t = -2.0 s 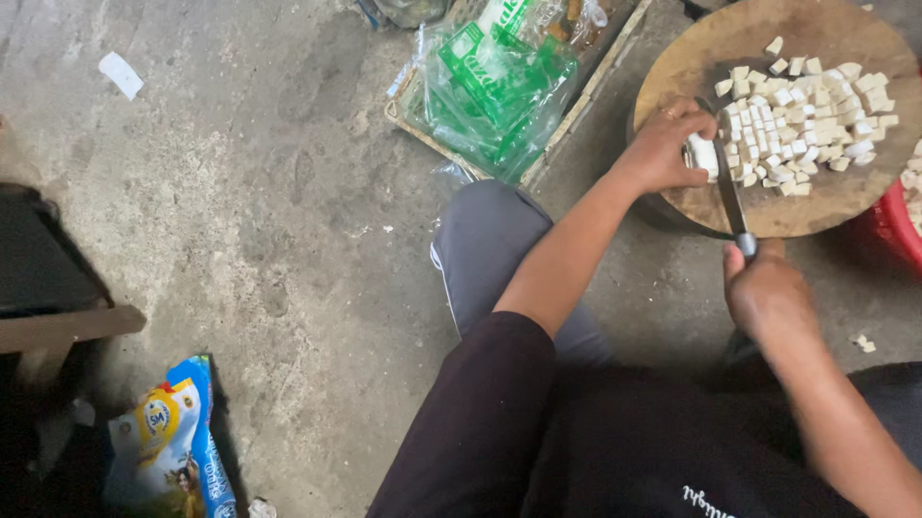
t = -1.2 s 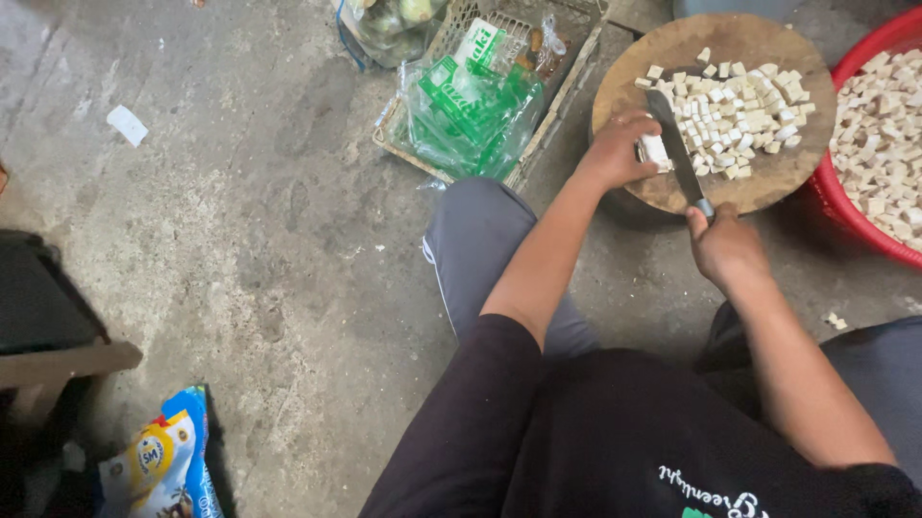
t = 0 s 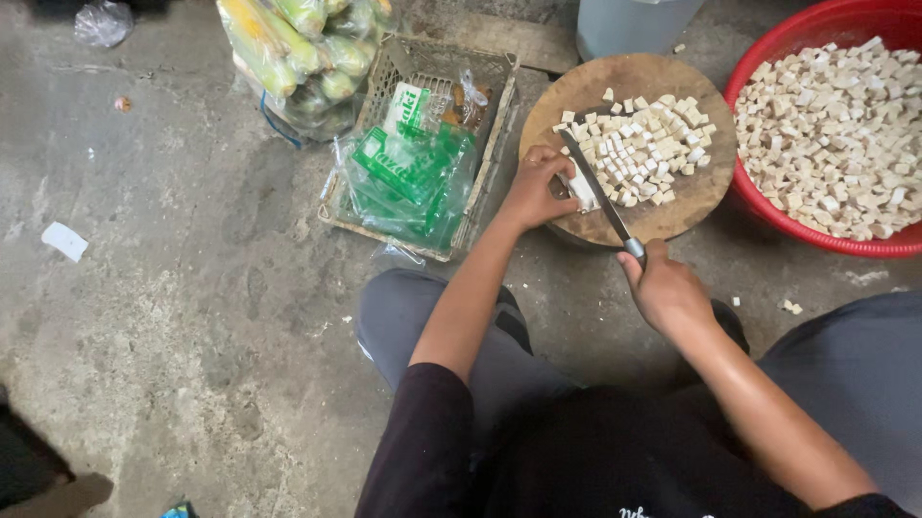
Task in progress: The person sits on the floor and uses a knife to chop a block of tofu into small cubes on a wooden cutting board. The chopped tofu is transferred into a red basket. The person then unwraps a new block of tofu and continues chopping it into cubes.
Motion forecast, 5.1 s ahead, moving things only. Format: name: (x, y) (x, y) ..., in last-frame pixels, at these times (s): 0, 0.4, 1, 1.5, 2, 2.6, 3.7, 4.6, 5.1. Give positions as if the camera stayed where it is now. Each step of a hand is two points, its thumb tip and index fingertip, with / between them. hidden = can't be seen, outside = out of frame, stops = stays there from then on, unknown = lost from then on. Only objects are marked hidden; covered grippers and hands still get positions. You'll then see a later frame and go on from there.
large knife with wooden handle: (619, 227) (614, 225) (605, 222) (599, 217) (613, 241) (629, 250) (592, 222) stops
pile of white tofu cubes: (641, 148) (641, 148) (641, 148) (641, 148) (641, 148) (641, 148) (641, 148) (615, 144) (744, 106)
left hand: (576, 207)/(570, 175) (578, 201)/(570, 174) (579, 197)/(567, 177) (577, 197)/(566, 177) (574, 194)/(562, 177) (481, 138)/(467, 123) (625, 216)/(582, 124) (618, 172)/(619, 110) (739, 141)/(763, 62)
right hand: (623, 256)/(654, 258) (618, 250)/(645, 255) (610, 251)/(636, 255) (606, 241)/(633, 246) (625, 265)/(652, 265) (644, 276)/(664, 265) (636, 195)/(686, 139) (626, 117)/(633, 122) (784, 71)/(756, 78)

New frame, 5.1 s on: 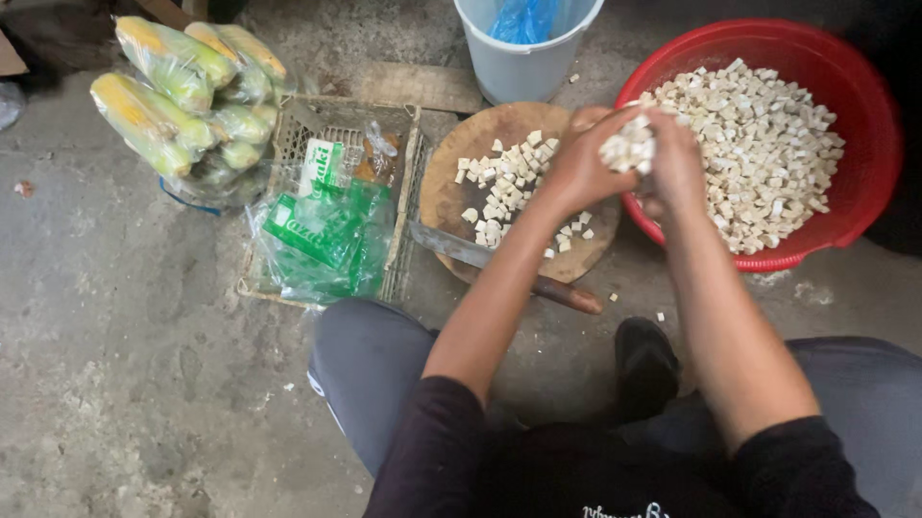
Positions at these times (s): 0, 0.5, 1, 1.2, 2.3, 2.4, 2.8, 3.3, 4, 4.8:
large knife with wooden handle: (504, 268) (504, 268) (523, 263) (530, 276) (530, 261) (529, 250) (514, 274) stops
pile of white tofu cubes: (628, 147) (527, 188) (527, 188) (527, 188) (527, 188) (527, 188) (527, 188) (527, 188) (530, 173) (543, 192)
left hand: (629, 179)/(635, 108) (748, 174)/(783, 136) (411, 222)/(393, 203) (395, 228)/(379, 210) (438, 226)/(426, 209) (438, 227)/(427, 210) (448, 228)/(434, 208) (500, 222)/(477, 198) (545, 175)/(519, 145) (533, 171)/(536, 165)
right hand: (656, 114)/(636, 120) (781, 136)/(767, 140) (560, 286)/(540, 253) (561, 296)/(566, 268) (555, 275)/(573, 251) (555, 266)/(575, 244) (530, 292)/(550, 268) (544, 253)/(579, 187) (523, 231)/(521, 142) (532, 214)/(541, 160)

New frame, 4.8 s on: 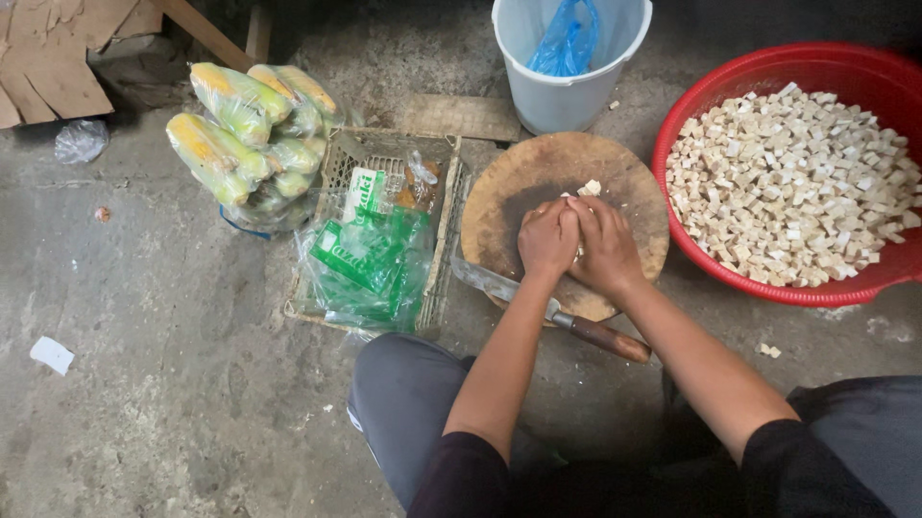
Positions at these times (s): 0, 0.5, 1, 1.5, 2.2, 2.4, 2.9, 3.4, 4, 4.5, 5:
large knife with wooden handle: (550, 312) (550, 312) (550, 312) (550, 312) (550, 312) (550, 312) (550, 312) (550, 312) (550, 312) (535, 298) hidden
pile of white tofu cubes: (576, 230) (579, 234) (830, 144) (551, 251) (554, 237) (548, 239) (549, 242) (551, 244) (829, 162) hidden hidden
left hand: (566, 208)/(568, 202) (562, 203)/(570, 196) (810, 92)/(781, 64) (605, 200)/(602, 183) (545, 260)/(516, 233) (545, 259)/(529, 231) (535, 252)/(527, 235) (518, 256)/(505, 222) (521, 253)/(507, 221) (519, 231)/(495, 207) (322, 177)/(293, 167)
right hand: (564, 251)/(574, 200) (567, 242)/(571, 195) (782, 176)/(813, 110) (842, 197)/(859, 194) (558, 280)/(547, 198) (553, 274)/(529, 208) (546, 265)/(534, 226) (540, 266)/(535, 248) (799, 167)/(802, 147) (590, 337)/(567, 288) (715, 315)/(736, 284)

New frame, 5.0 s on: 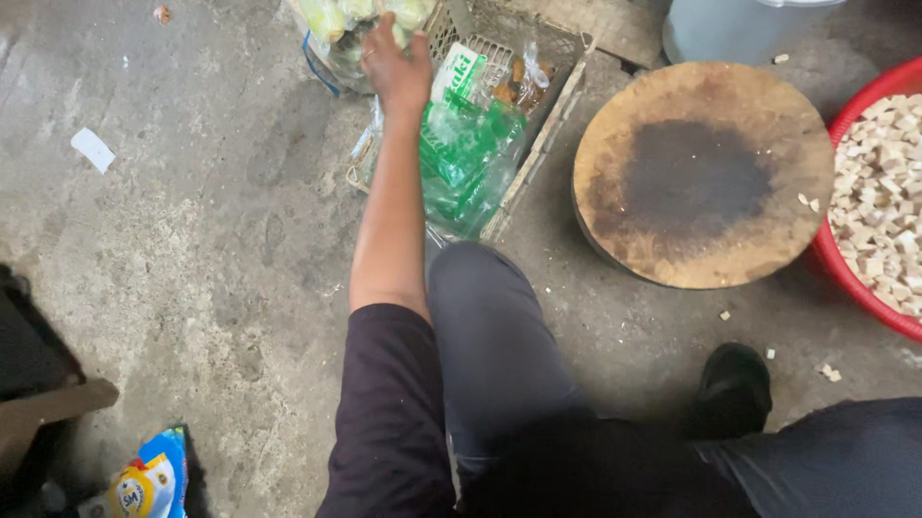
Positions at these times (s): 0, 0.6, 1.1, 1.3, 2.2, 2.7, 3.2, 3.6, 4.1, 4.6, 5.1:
large knife with wooden handle: hidden hidden hidden hidden outside outside outside outside (911, 308) (830, 404) outside
large white tofu block: (460, 76) (443, 136) (465, 131) (469, 127) (793, 133) (732, 376) (723, 372) (746, 377) (781, 390) (770, 363) (880, 315)
green printed plastic wrapper: (460, 76) (443, 136) (465, 131) (469, 127) (793, 133) (732, 376) (723, 372) (746, 377) (781, 390) (770, 363) (880, 315)
left hand: (422, 37)/(389, 15) (435, 128)/(424, 117) (464, 145)/(430, 118) (474, 139)/(448, 130) (756, 146)/(758, 78) (719, 405)/(734, 336) (725, 410)/(730, 351) (757, 411)/(748, 349) (819, 465)/(801, 371) (813, 418)/(775, 353) (757, 392)/(813, 312)

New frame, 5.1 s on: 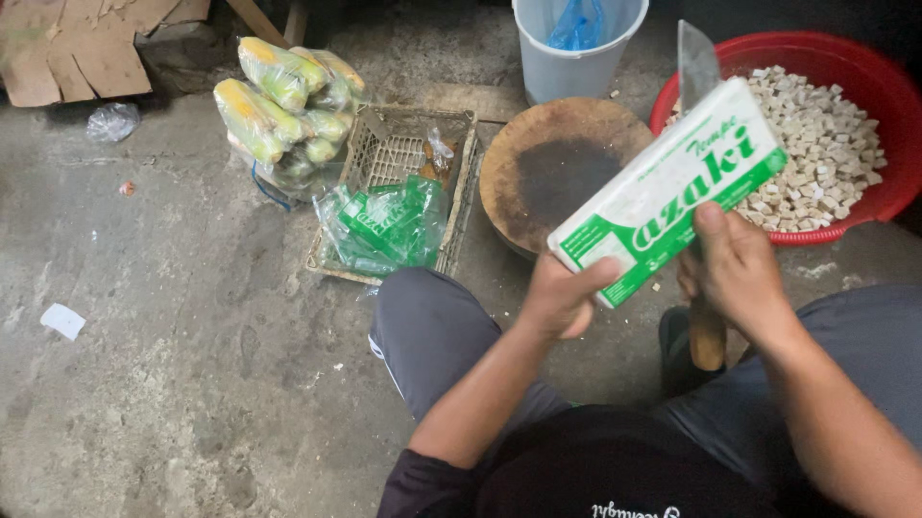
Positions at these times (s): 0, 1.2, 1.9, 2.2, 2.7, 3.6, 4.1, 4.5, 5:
large knife with wooden handle: (703, 201) (618, 285) (591, 259) (577, 288) (576, 281) (611, 160) (612, 170) (612, 178) (612, 178)
large white tofu block: (668, 190) (662, 171) (649, 188) (586, 223) (548, 171) (525, 182) (564, 196) (492, 179) (533, 207)
green printed plastic wrapper: (668, 190) (667, 170) (644, 193) (576, 229) (535, 173) (511, 179) (540, 189) (535, 291) (676, 165)
left hand: (597, 244)/(621, 192) (624, 212)/(631, 180) (616, 225)/(615, 190) (526, 176)/(619, 170) (507, 156)/(568, 135) (476, 187)/(507, 170) (503, 191)/(553, 179) (454, 183)/(490, 163) (508, 200)/(557, 181)
right hand: (707, 210)/(683, 242) (627, 296)/(642, 317) (602, 310)/(622, 302) (603, 306)/(584, 307) (589, 308)/(597, 331) (612, 156)/(614, 157) (556, 119)/(569, 120) (562, 353)/(567, 347) (700, 182)/(704, 179)

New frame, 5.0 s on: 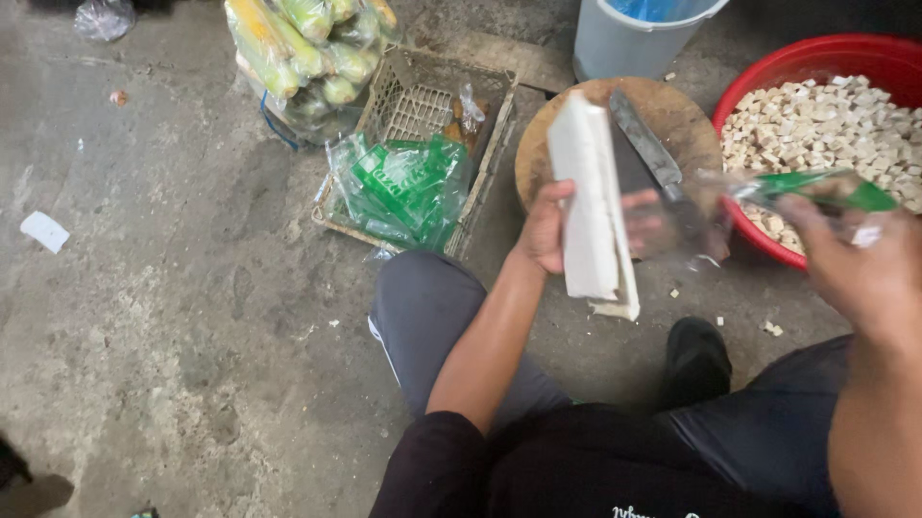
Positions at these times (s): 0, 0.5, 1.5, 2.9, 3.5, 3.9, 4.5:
large knife with wooden handle: (667, 176) (667, 176) (667, 176) (669, 205) (654, 241) (669, 227) (677, 257)
large white tofu block: (592, 204) (598, 214) (608, 205) (602, 226) (602, 208) (613, 196) (614, 199)
green printed plastic wrapper: (807, 194) (823, 202) (407, 167) (419, 182) stops
left hand: (567, 193)/(623, 178) (614, 194)/(597, 182) (442, 234)/(396, 179) (572, 237)/(547, 203) (602, 208)/(565, 215) (617, 214)/(569, 184) (621, 276)/(613, 200)
right hand: (795, 205)/(798, 201) (836, 197)/(830, 199) (683, 251)/(681, 223) (689, 253)/(692, 215) (654, 282)/(677, 271) (669, 267)/(691, 250) (681, 302)/(700, 288)

